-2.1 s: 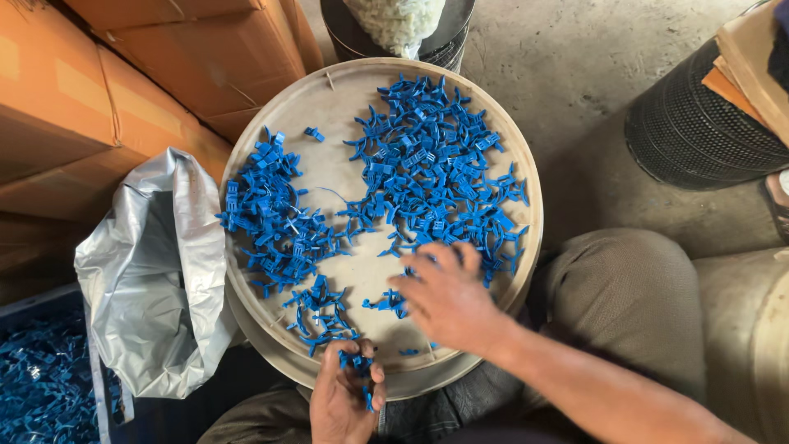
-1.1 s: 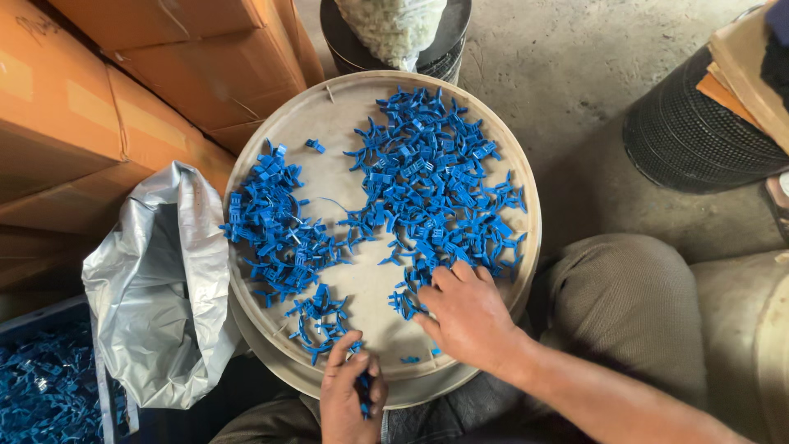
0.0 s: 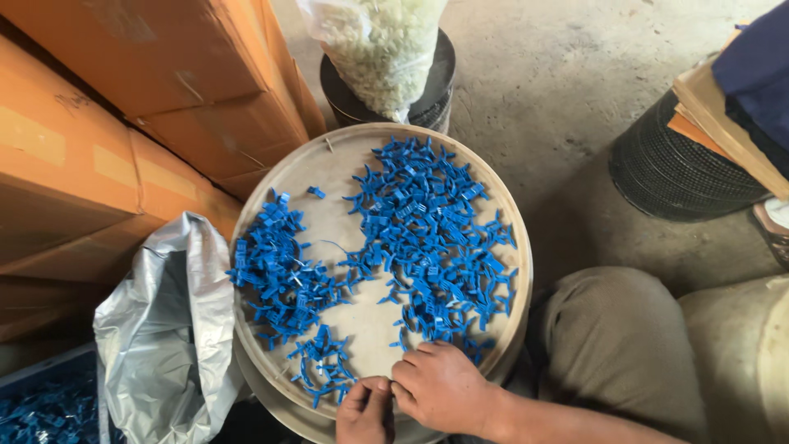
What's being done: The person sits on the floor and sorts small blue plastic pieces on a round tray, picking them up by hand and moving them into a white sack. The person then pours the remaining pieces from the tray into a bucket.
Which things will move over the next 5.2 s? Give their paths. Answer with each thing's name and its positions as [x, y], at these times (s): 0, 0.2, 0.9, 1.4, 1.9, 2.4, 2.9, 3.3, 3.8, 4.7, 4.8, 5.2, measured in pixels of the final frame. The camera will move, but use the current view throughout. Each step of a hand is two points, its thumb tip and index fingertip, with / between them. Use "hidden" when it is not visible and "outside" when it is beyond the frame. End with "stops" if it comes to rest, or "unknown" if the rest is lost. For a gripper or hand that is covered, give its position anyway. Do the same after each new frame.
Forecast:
handful of blue plastic clips: [369, 423] [367, 427] [361, 439] [376, 430] [370, 423] [353, 438] outside outside [356, 430] outside outside [354, 416]
left hand: [384, 378]/[390, 383] [380, 384]/[381, 388] [351, 417]/[356, 416] [369, 411]/[374, 399] [357, 403]/[369, 387] [331, 399]/[351, 398] [334, 413]/[338, 416] [329, 410]/[334, 419] [368, 412]/[370, 415] [342, 422]/[350, 416] [367, 411]/[368, 405] [370, 399]/[376, 408]
right hand: [396, 393]/[405, 384] [408, 373]/[419, 367] [376, 309]/[361, 293] [346, 271]/[353, 270] [352, 261]/[357, 255] [333, 427]/[336, 428] [365, 368]/[359, 363] [303, 387]/[310, 369] outside/[362, 429] [378, 390]/[391, 386] [377, 407]/[389, 401] [394, 401]/[407, 391]

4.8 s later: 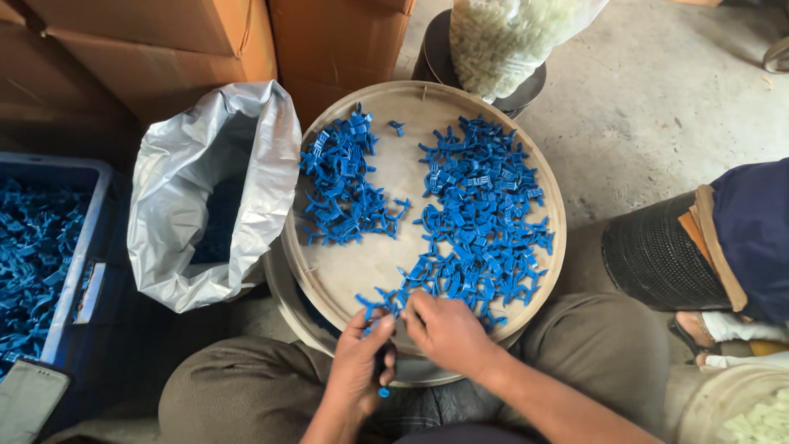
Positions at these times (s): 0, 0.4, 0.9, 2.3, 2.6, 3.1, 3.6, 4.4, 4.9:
handful of blue plastic clips: [380, 360] [366, 321] [398, 362] [366, 360] [368, 362] [382, 356] [232, 251] hidden hidden
large pile of blue plastic clips: [481, 217] [481, 217] [481, 217] [481, 217] [481, 217] [481, 217] [481, 217] [481, 217] [485, 196]
left hand: [388, 319]/[386, 315] [387, 311]/[386, 323] [416, 366]/[414, 375] [368, 331]/[371, 327] [379, 336]/[375, 338] [410, 347]/[401, 359] [243, 226]/[233, 224] [446, 327]/[416, 249] [455, 302]/[463, 232]
right hand: [405, 315]/[415, 315] [416, 319]/[428, 315] [417, 325]/[419, 332] [429, 293]/[420, 286] [416, 282]/[415, 275] [423, 362]/[424, 349] [486, 285]/[487, 274] [496, 252]/[502, 250] [492, 255]/[501, 234]

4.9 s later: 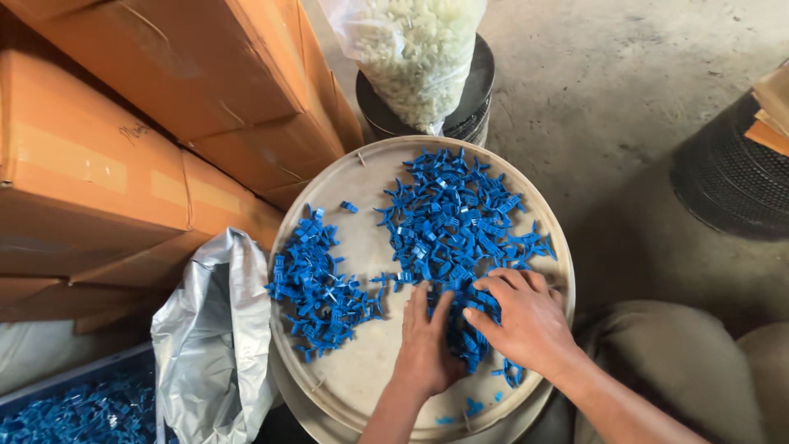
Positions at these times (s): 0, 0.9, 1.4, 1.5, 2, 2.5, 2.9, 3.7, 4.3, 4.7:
handful of blue plastic clips: hidden hidden hidden hidden hidden [388, 440] [396, 418] [387, 426] [385, 426] [393, 421]
large pile of blue plastic clips: [459, 241] [459, 245] [446, 268] stops
left hand: [466, 368]/[446, 293] [403, 377]/[392, 354] [412, 390]/[413, 373] [422, 396]/[422, 377] [382, 426]/[379, 412] [376, 421]/[383, 405] [406, 409]/[404, 389] [370, 407]/[379, 413] [370, 409]/[376, 406] [404, 419]/[402, 396]
right hand: [472, 317]/[479, 285] [465, 339]/[464, 308] [424, 435]/[423, 399] [428, 430]/[425, 410] [402, 375]/[396, 355] [410, 388]/[408, 366] [412, 411]/[400, 399] [406, 378]/[407, 365] [393, 362]/[384, 349] [412, 379]/[412, 364]

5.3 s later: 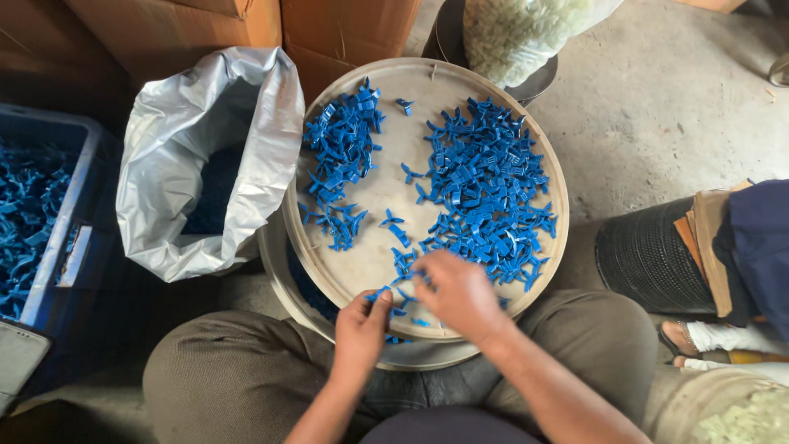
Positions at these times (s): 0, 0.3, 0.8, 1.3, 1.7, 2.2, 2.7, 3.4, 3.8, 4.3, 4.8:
handful of blue plastic clips: [376, 302] [382, 328] [363, 328] [371, 323] [339, 324] [349, 322] [354, 319] [353, 313] [355, 316] stops
left hand: [392, 291]/[395, 296] [381, 296]/[380, 280] [360, 296]/[366, 297] [358, 293]/[377, 293] [333, 293]/[337, 296] [344, 294]/[348, 293] [349, 289]/[352, 289] [348, 285]/[351, 287] [389, 305]/[394, 313] [353, 294]/[357, 291] [351, 292]/[359, 291]
right hand: [415, 277]/[419, 268] [429, 268]/[431, 255] [426, 281]/[418, 263] [409, 291]/[414, 284] [380, 314]/[377, 292] [357, 258]/[347, 224] [402, 284]/[409, 260] [409, 295]/[414, 282] [395, 321]/[399, 310] [380, 276]/[377, 262] [366, 264]/[349, 251]

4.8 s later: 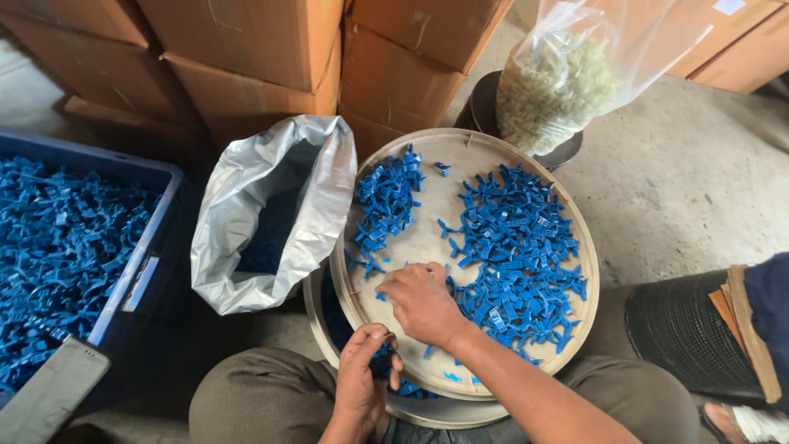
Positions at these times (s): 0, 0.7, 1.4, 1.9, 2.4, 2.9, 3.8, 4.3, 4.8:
handful of blue plastic clips: [381, 360] [377, 355] [379, 353] [364, 348] [375, 355] [371, 354] [372, 360] [238, 246] hidden
left hand: [379, 331]/[387, 331] [373, 325]/[380, 327] [362, 324]/[384, 326] [349, 321]/[370, 324] [365, 322]/[374, 331] [364, 325]/[373, 332] [352, 329]/[380, 332] [207, 218]/[229, 222] [437, 352]/[430, 277]
right hand: [395, 305]/[380, 291] [412, 335]/[403, 315] [401, 326]/[395, 315] [391, 306]/[398, 298] [414, 302]/[411, 280] [388, 291]/[389, 286] [382, 366]/[389, 353] [479, 337]/[479, 330] [544, 301]/[555, 261]

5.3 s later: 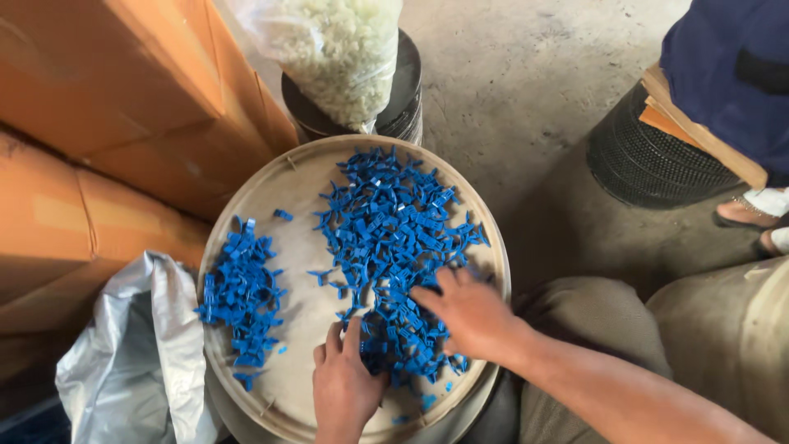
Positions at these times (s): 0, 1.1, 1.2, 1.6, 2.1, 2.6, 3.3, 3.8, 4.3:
left hand: [384, 374]/[352, 314] [377, 272]/[355, 230] [371, 272]/[345, 235] [337, 325]/[313, 284] [382, 382]/[351, 342] [400, 340]/[386, 307] [385, 396]/[352, 366] [396, 371]/[379, 336] [284, 333]/[238, 311]
right hand: [451, 354]/[411, 291] [424, 282]/[399, 244] [429, 270]/[408, 232] [400, 386]/[379, 367] [417, 379]/[393, 354] [427, 353]/[407, 340] [441, 246]/[441, 234] [434, 235]/[432, 223] [430, 246]/[432, 231]

